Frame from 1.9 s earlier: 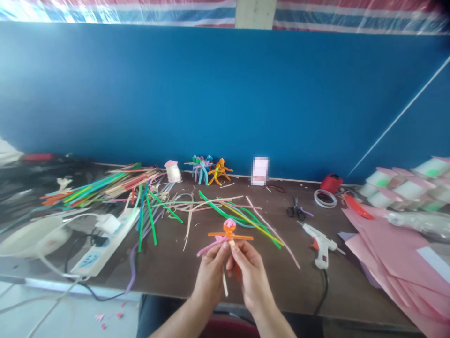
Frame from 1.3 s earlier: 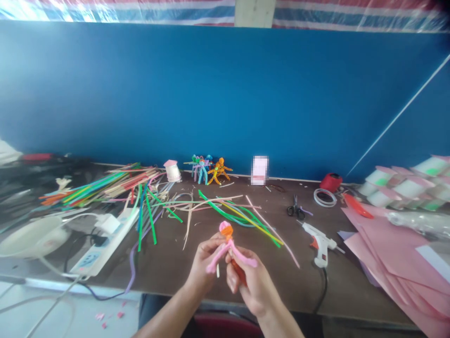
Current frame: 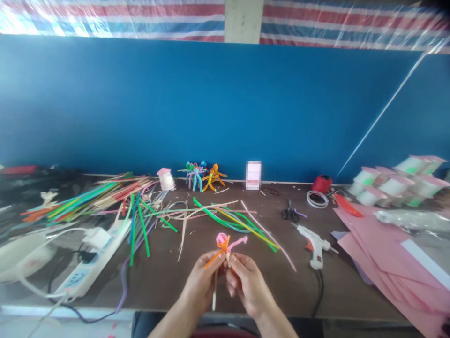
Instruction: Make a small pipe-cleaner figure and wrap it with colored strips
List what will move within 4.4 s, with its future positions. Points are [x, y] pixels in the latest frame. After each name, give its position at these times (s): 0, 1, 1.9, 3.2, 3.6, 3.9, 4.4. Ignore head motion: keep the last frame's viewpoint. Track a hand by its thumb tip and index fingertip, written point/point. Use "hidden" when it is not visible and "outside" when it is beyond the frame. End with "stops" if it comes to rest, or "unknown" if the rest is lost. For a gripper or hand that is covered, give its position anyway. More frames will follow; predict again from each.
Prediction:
pink and orange pipe-cleaner figure with cream wrap: [225, 251] [223, 251] [226, 251] [226, 253] [224, 258] [226, 260] [225, 256]
left hand: [227, 254]/[229, 262] [224, 259]/[226, 257] [224, 257]/[227, 256] [226, 256]/[233, 265] [223, 259]/[223, 267] [226, 263]/[226, 259] [226, 259]/[227, 249]
right hand: [230, 254]/[227, 270] [228, 259]/[227, 266] [230, 256]/[227, 268] [227, 258]/[224, 273] [227, 263]/[223, 279] [231, 266]/[230, 281] [231, 262]/[227, 275]

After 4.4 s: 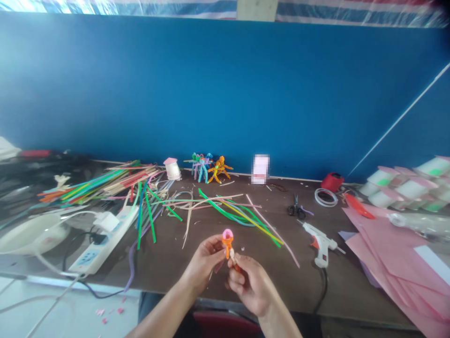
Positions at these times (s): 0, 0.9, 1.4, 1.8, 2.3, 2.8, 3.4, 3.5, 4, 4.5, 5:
left hand: [231, 250]/[231, 241] [233, 251]/[233, 243] [227, 248]/[229, 235] [226, 259]/[226, 237] [229, 255]/[227, 239] [227, 251]/[226, 244] [227, 250]/[223, 246] [226, 249]/[223, 246] [225, 248]/[222, 247] [226, 252]/[221, 239] [223, 252]/[219, 239]
right hand: [235, 253]/[231, 266] [231, 250]/[230, 260] [230, 250]/[229, 265] [228, 269]/[225, 276] [233, 255]/[228, 256] [231, 253]/[227, 252] [226, 251]/[229, 251] [225, 250]/[228, 252] [230, 252]/[222, 257] [230, 258]/[221, 255] [225, 259]/[223, 261]

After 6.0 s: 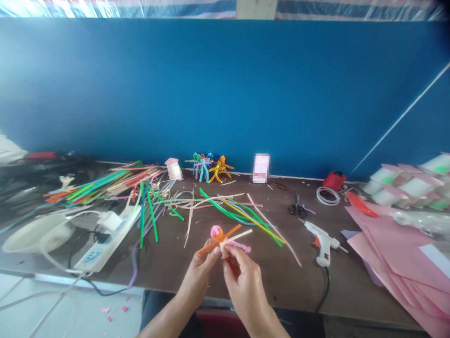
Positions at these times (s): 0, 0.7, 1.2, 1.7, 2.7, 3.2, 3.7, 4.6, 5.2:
pink and orange pipe-cleaner figure with cream wrap: [222, 244] [226, 248] [229, 254] [231, 260] [232, 261] [231, 260] [229, 255] [226, 254] [227, 251]
left hand: [221, 248]/[225, 245] [225, 247]/[227, 257] [229, 252]/[225, 270] [231, 258]/[232, 264] [232, 261]/[232, 268] [232, 255]/[228, 271] [231, 253]/[229, 261] [228, 251]/[227, 253] [227, 246]/[229, 255]
right hand: [227, 260]/[221, 249] [237, 256]/[232, 258] [233, 252]/[231, 260] [232, 255]/[233, 266] [235, 254]/[241, 261] [235, 255]/[235, 257] [235, 256]/[229, 257] [227, 263]/[224, 259] [234, 263]/[229, 266]

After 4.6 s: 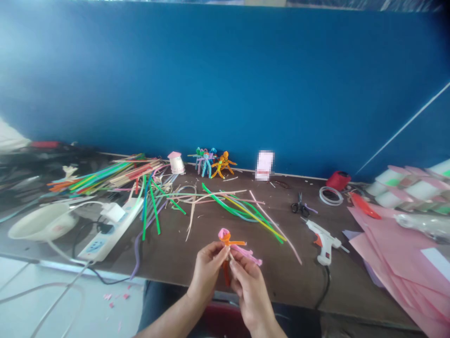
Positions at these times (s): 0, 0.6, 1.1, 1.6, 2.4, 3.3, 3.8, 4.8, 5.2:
pink and orange pipe-cleaner figure with cream wrap: [229, 249] [230, 246] [221, 243] [229, 247] [229, 248] [236, 257] [233, 251] [234, 247] [238, 256]
left hand: [230, 246]/[230, 248] [230, 242]/[231, 250] [222, 238]/[220, 245] [232, 245]/[231, 251] [231, 246]/[229, 256] [237, 256]/[233, 261] [233, 247]/[229, 258] [237, 246]/[235, 251] [239, 252]/[240, 258]
right hand: [230, 258]/[227, 254] [237, 259]/[232, 261] [233, 281]/[232, 277] [239, 262]/[232, 252] [239, 255]/[233, 253] [239, 253]/[241, 262] [233, 259]/[234, 267] [245, 258]/[242, 254] [243, 254]/[239, 263]

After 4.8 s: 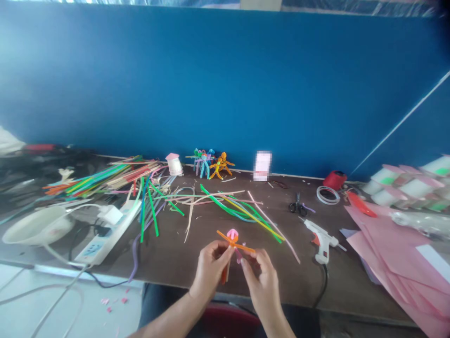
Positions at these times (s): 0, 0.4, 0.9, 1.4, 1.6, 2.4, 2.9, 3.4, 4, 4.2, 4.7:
pink and orange pipe-cleaner figure with cream wrap: [232, 247] [236, 256] [239, 257] [237, 255] [234, 254] [231, 256] [229, 253] [231, 254] [235, 260] [233, 263] [234, 258]
left hand: [235, 246]/[233, 251] [237, 251]/[238, 258] [240, 254]/[241, 258] [240, 254]/[243, 257] [237, 251]/[239, 255] [235, 253]/[237, 257] [232, 251]/[234, 257] [234, 250]/[235, 256] [221, 247]/[229, 236] [229, 268]/[234, 256] [234, 262]/[229, 262]
right hand: [243, 258]/[239, 254] [241, 253]/[236, 263] [241, 257]/[242, 265] [240, 254]/[239, 261] [236, 256]/[233, 263] [240, 260]/[233, 265] [235, 263]/[230, 261] [239, 256]/[234, 265] [243, 257]/[241, 271] [240, 262]/[238, 272] [242, 260]/[240, 266]

